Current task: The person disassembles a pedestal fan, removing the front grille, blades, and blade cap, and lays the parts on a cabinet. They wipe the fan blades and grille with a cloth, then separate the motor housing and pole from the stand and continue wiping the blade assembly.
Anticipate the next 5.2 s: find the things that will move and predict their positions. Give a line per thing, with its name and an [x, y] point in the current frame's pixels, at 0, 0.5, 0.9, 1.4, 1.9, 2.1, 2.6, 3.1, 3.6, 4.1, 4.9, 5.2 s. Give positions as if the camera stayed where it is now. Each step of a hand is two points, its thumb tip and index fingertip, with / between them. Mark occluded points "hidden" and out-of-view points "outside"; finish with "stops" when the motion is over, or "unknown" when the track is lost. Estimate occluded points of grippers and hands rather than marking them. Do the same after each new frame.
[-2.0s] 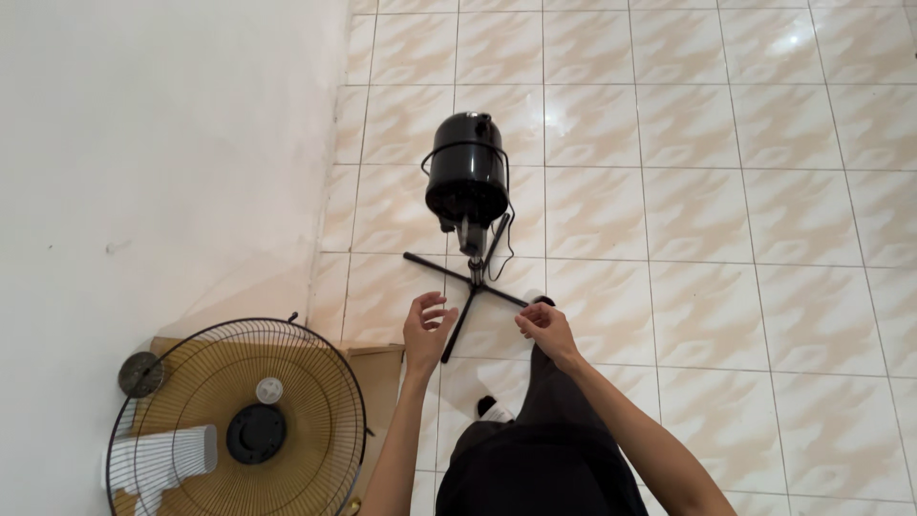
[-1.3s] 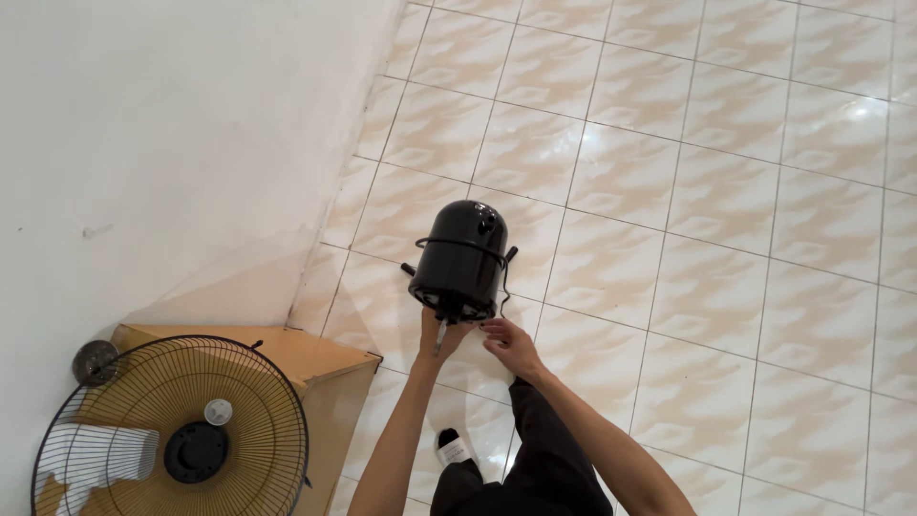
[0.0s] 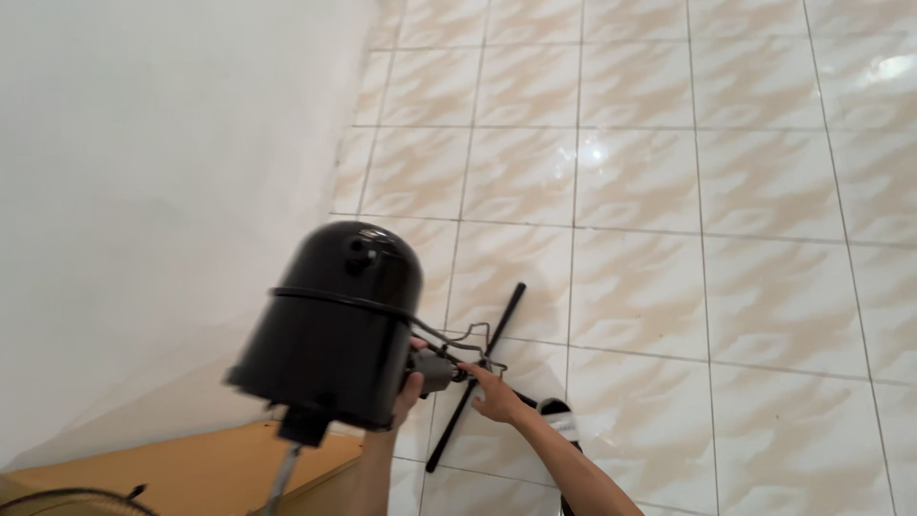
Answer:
black fan motor with pole: [408, 370] [392, 387] [384, 399] [378, 406] [374, 396] [373, 400] [369, 390] [376, 388] [422, 408] [428, 430] [426, 442] [426, 454]
left hand: [427, 360]/[416, 339] [424, 407]/[400, 381] [472, 381]/[456, 359] [465, 370]/[468, 375] [456, 365]/[463, 372] [455, 366]/[461, 371] [456, 358]/[459, 373] [458, 355]/[462, 369] [466, 372]/[471, 354] [449, 354]/[463, 362] [460, 347]/[461, 353] [457, 362]/[460, 367]
right hand: [467, 397]/[454, 356] [446, 390]/[452, 358] [440, 381]/[445, 370] [441, 378]/[441, 373] [442, 380]/[437, 375] [442, 376]/[442, 374] [440, 376]/[441, 370] [449, 379]/[449, 349] [470, 354]/[472, 365] [455, 338]/[461, 360] [438, 334]/[432, 344] [430, 345]/[429, 357]

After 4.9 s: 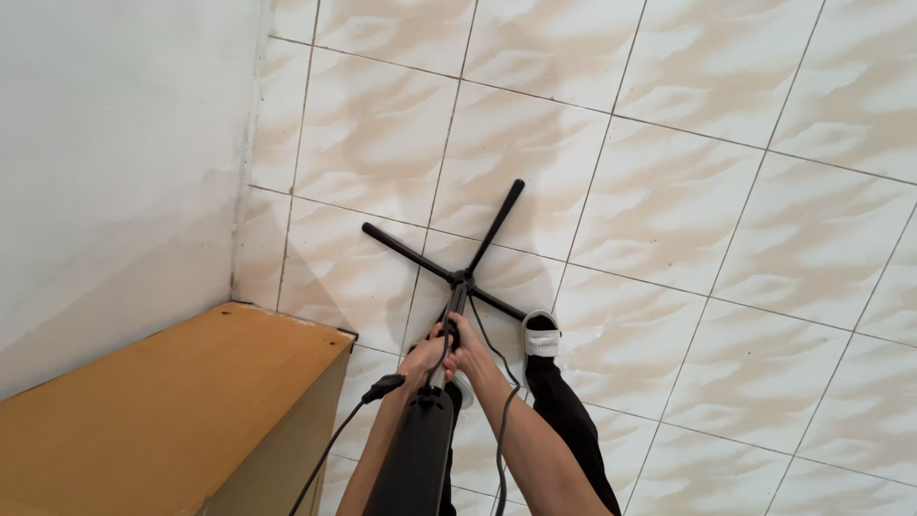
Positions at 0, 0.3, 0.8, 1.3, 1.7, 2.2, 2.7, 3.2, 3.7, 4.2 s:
black fan motor with pole: [418, 444] [416, 445] [422, 450] [406, 491] outside outside outside outside outside outside
left hand: [464, 322]/[466, 336] [457, 330]/[461, 343] [450, 333]/[454, 344] [436, 356]/[437, 379] [416, 407]/[436, 431] outside outside outside outside outside
right hand: [434, 291]/[427, 310] [423, 301]/[422, 319] [418, 312]/[414, 334] [392, 321]/[391, 338] [375, 377]/[387, 373] [424, 506]/[446, 486] outside outside outside outside

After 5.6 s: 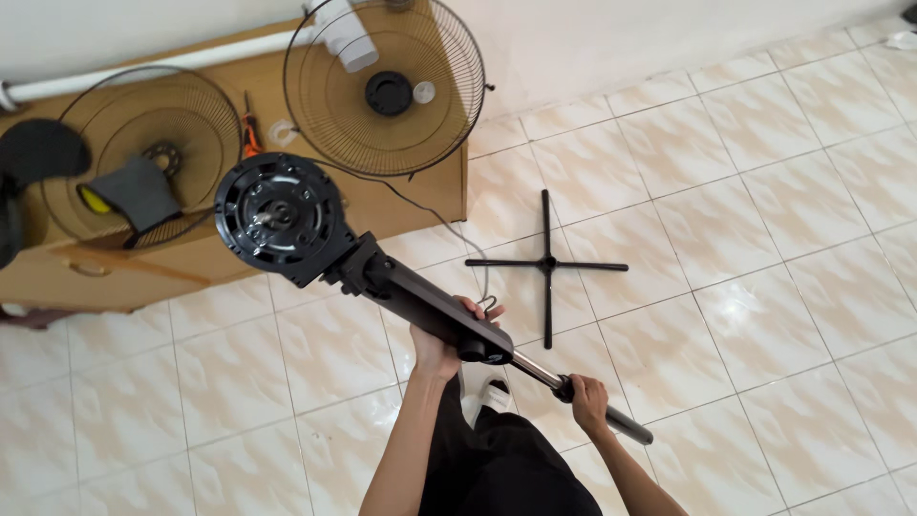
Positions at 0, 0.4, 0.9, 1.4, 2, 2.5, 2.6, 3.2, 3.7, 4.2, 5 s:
black fan motor with pole: [444, 318] [389, 375] [286, 455] outside outside outside outside outside outside outside outside
left hand: [437, 296]/[470, 309] [366, 359]/[401, 367] [247, 451]/[279, 449] outside outside outside outside outside outside outside outside
right hand: [571, 364]/[565, 376] [526, 390]/[527, 408] [437, 423]/[462, 454] [340, 475]/[369, 491] [232, 453]/[272, 463] [110, 419]/[143, 430] [83, 421]/[122, 431] outside/[17, 453] outside outside outside

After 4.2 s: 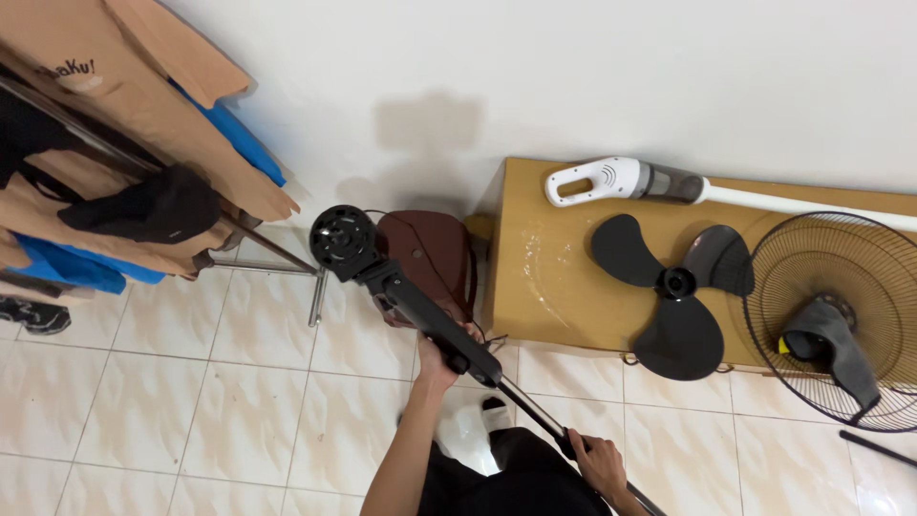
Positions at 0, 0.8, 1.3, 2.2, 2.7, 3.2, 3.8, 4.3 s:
black fan motor with pole: [456, 341] [405, 304] [415, 301] [420, 293] [422, 285] [426, 286] [434, 272] [422, 289]
left hand: [429, 320]/[458, 326] [397, 274]/[413, 280] [408, 275]/[426, 284] [418, 262]/[430, 276] [414, 259]/[430, 272] [411, 267]/[431, 274] [424, 252]/[443, 267] [417, 264]/[436, 276]
right hand: [566, 425]/[572, 443] [445, 421]/[453, 446] [451, 406]/[461, 432] [464, 386]/[485, 398] [489, 407]/[505, 389] [516, 389]/[531, 371] [545, 356]/[564, 343] [512, 411]/[534, 403]

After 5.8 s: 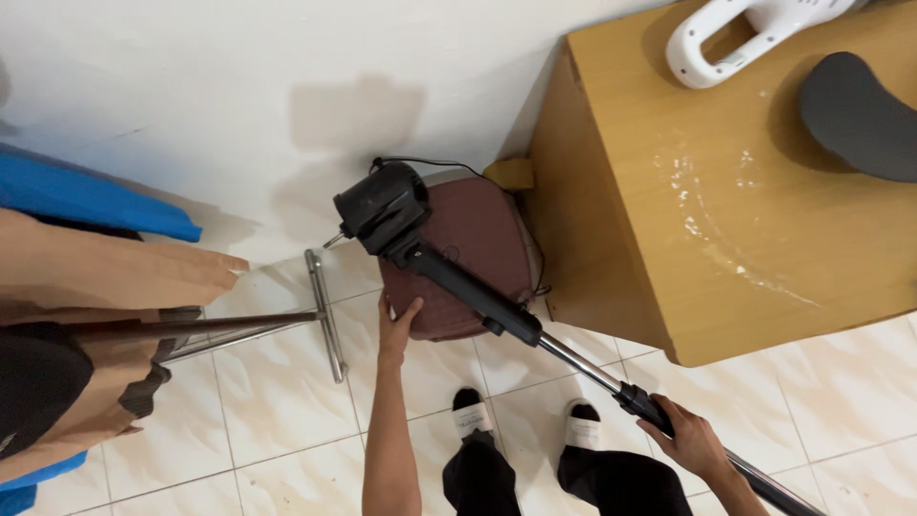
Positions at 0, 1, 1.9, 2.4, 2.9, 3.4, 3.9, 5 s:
black fan motor with pole: [487, 304] [452, 318] [419, 308] [472, 336] stops
maroon plastic stool: [458, 255] [450, 305] [455, 319] [460, 319] stops
left hand: [425, 289]/[387, 273] [435, 360]/[420, 353] [452, 372]/[429, 368] [454, 378]/[407, 372] [439, 367]/[391, 362] [446, 371]/[397, 358] [492, 406]/[473, 381] outside
right hand: [636, 417]/[650, 387] [612, 418]/[627, 403] [581, 402]/[604, 386] [628, 439]/[649, 419] [624, 451]/[643, 403] [628, 435]/[655, 386] [618, 462]/[660, 412] outside

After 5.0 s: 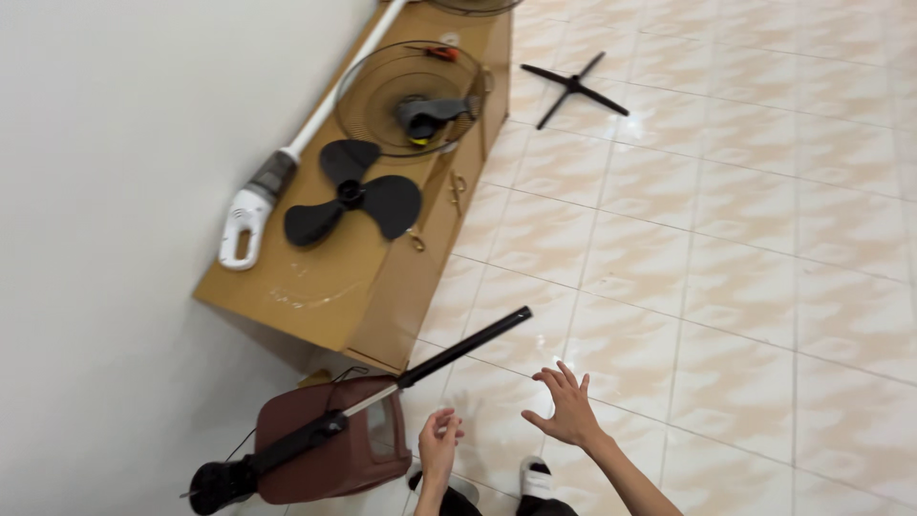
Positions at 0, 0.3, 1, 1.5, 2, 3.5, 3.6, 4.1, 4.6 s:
gray and yellow cloth: [428, 116] [428, 116] [428, 116] [428, 116] [428, 116] [435, 117] [436, 115] [477, 66] [492, 57]
left hand: [457, 412]/[455, 404] [522, 391]/[519, 383] [570, 293]/[571, 290] [602, 245]/[603, 241] [633, 210]/[631, 211] [415, 112]/[429, 131] [414, 110]/[420, 129] [470, 69]/[460, 77] [484, 91]/[485, 106]
right hand: [524, 413]/[536, 377] [587, 422]/[604, 393] [626, 347]/[648, 331] [625, 258]/[647, 244] [665, 224]/[676, 211] [552, 118]/[550, 108] [551, 115]/[547, 103] [520, 35]/[500, 56] [498, 54]/[490, 56]

